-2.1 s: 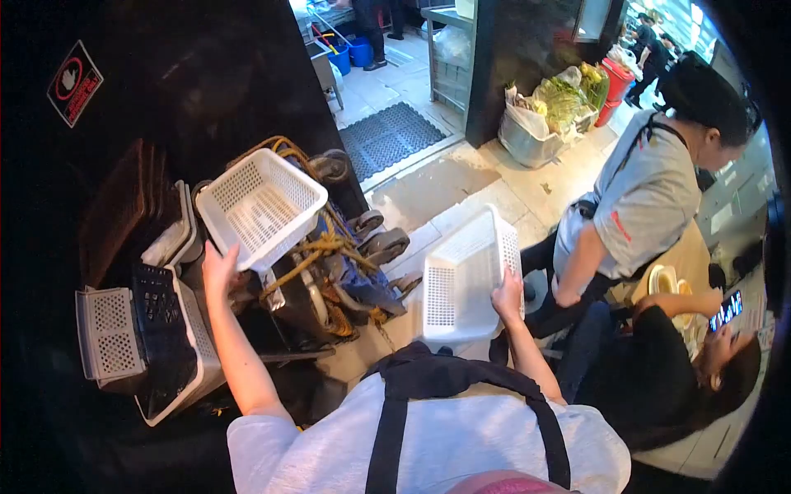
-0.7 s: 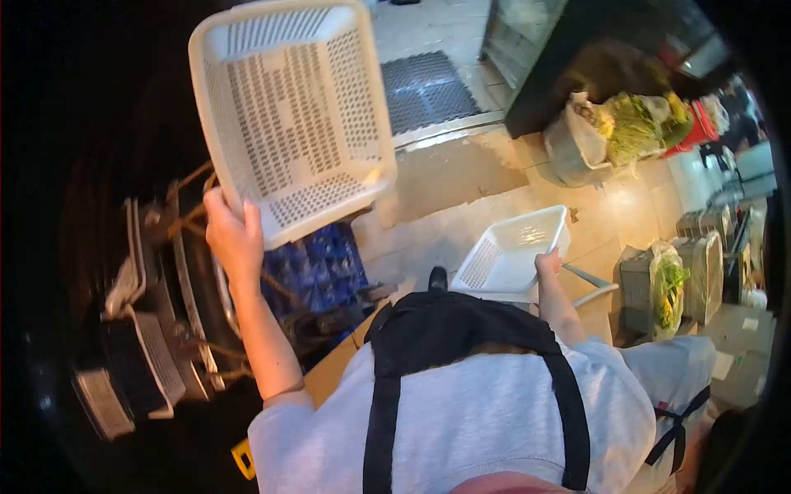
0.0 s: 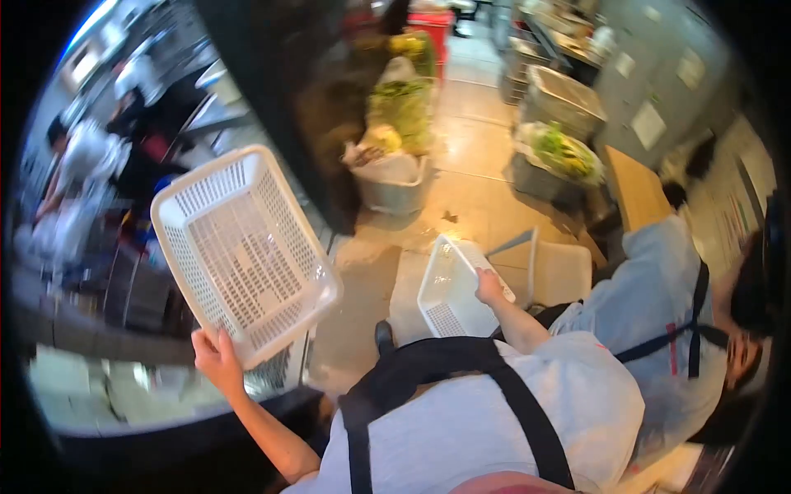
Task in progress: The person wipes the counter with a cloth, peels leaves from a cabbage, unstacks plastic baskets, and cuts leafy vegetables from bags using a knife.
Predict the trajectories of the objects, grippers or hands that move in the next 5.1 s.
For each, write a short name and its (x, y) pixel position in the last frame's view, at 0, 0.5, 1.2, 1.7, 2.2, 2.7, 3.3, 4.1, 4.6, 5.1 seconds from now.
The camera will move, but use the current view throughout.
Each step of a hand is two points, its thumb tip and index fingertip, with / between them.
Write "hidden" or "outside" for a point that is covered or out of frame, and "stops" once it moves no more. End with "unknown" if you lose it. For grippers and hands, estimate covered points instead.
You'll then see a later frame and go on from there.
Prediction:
white perforated plastic basket: (245, 253) (394, 140) (475, 118) (550, 140) (619, 190) (647, 176) stops
white perforated plastic basket: (457, 290) (472, 291) (485, 285) (491, 275) hidden hidden (574, 121) (582, 107) (581, 85) (573, 84)
left hand: (221, 327)/(216, 329) (335, 154)/(327, 153) (435, 96)/(431, 95) (525, 92)/(524, 95) (602, 134)/(601, 134) (606, 126)/(612, 127) (511, 42)/(511, 45) (509, 26)/(508, 28) (568, 49)/(567, 45) (575, 55)/(571, 55)
right hand: (480, 286)/(476, 268) (485, 297)/(490, 278) (490, 298)/(501, 282) (481, 282)/(499, 277) (504, 292)/(518, 293) (553, 259)/(562, 260) (598, 107)/(604, 106) (593, 107)/(600, 110) (565, 74)/(573, 76) (531, 63)/(535, 66)

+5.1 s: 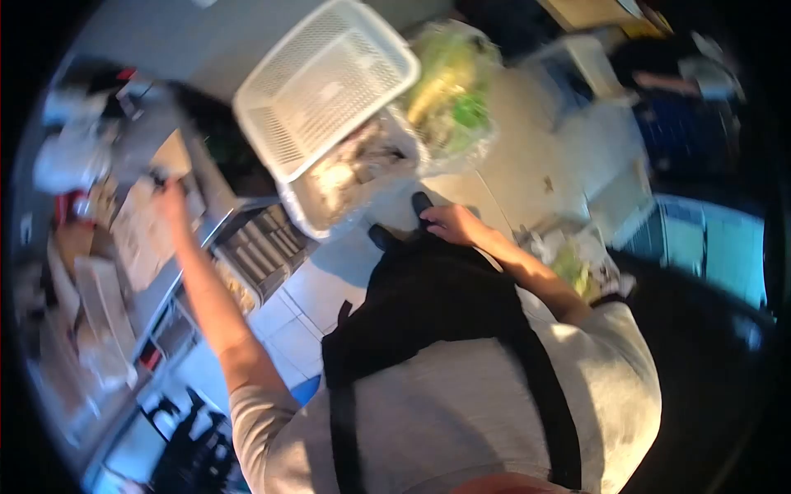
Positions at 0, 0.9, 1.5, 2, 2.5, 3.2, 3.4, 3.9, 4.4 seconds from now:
black-handled kitchen knife: (158, 179) (481, 275) (497, 366) (515, 377) (539, 361) (562, 353) (569, 374) (597, 389) (655, 359)
clear plastic bag of long-stemmed leafy greens: (539, 319) (539, 319) (539, 319) (539, 309) (534, 311) (539, 310) (541, 325) (538, 336) (553, 301)
left hand: (174, 172)/(175, 185) (454, 242)/(457, 230) (536, 330)/(540, 323) (540, 319)/(542, 312) (542, 306)/(545, 301) (565, 307)/(567, 308) (573, 323)/(576, 324) (574, 335)/(573, 338) (590, 371)/(581, 376)
right hand: (431, 225)/(425, 211) (461, 278)/(459, 282) (481, 367)/(478, 369) (492, 384)/(490, 384) (525, 358)/(529, 365) (542, 360)/(543, 362) (549, 381)/(551, 379) (562, 396)/(569, 392) (609, 373)/(611, 366)

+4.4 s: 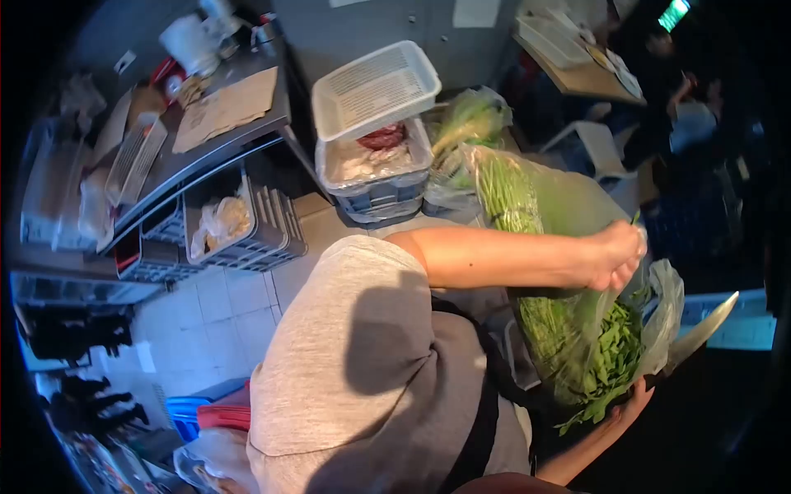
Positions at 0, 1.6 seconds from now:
black-handled kitchen knife: (690, 340) (208, 85)
clear plastic bag of long-stemmed leafy greens: (575, 290) (216, 122)
left hand: (639, 250)/(632, 244) (159, 79)/(163, 74)
right hand: (638, 373)/(638, 371) (202, 112)/(210, 104)

